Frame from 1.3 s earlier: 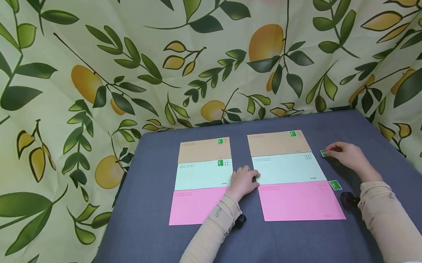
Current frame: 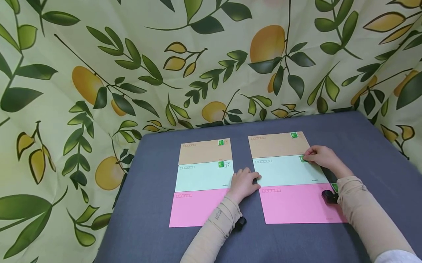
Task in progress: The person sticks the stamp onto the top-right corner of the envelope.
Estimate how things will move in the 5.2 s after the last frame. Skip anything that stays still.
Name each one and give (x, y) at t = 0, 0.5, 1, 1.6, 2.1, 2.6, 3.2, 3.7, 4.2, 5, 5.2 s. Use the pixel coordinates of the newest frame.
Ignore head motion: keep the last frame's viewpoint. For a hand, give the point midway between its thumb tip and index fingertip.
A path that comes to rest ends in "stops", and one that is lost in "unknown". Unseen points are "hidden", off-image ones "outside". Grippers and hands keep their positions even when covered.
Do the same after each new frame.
left hand: (264, 184) (264, 184) (264, 183) (264, 183) (264, 183) (264, 183) (262, 182) (250, 178) (231, 183) (198, 203) (193, 206)
right hand: (308, 158) (309, 158) (308, 157) (306, 158) (306, 158) (306, 159) (305, 154) (291, 152) (269, 163) (246, 188) (245, 192)

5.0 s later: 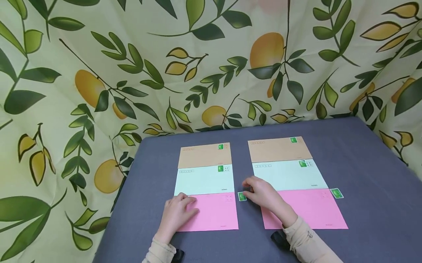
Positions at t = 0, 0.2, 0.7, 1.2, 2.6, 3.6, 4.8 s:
green postage stamp: (242, 197) (242, 197) (242, 196) (242, 197) (240, 194) (222, 197) (222, 197)
left hand: (197, 207) (192, 210) (186, 211) stops
right hand: (245, 192) (245, 196) (245, 198) (247, 200) (243, 195) (226, 197) (227, 198)

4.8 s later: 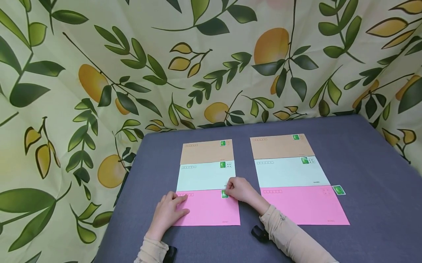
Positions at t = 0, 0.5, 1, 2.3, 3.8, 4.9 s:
right hand: (229, 194) (229, 194) (229, 194) (227, 196) (227, 194) (258, 181)

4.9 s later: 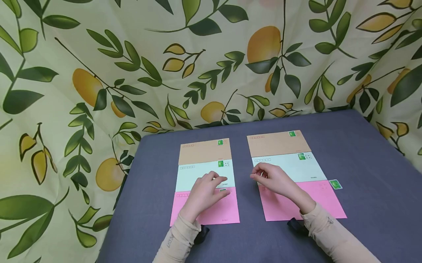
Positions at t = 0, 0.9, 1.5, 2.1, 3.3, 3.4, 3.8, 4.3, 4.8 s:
green postage stamp: (336, 184) (336, 184) (336, 184) (335, 184) (334, 184) (334, 183) (331, 175) (318, 183) (316, 185)
left hand: (230, 188) (282, 201) (284, 209) (283, 210) stops
right hand: (254, 179) (315, 176) (337, 179) (343, 183) (343, 182) (343, 181) (339, 176) (325, 184) (323, 185)

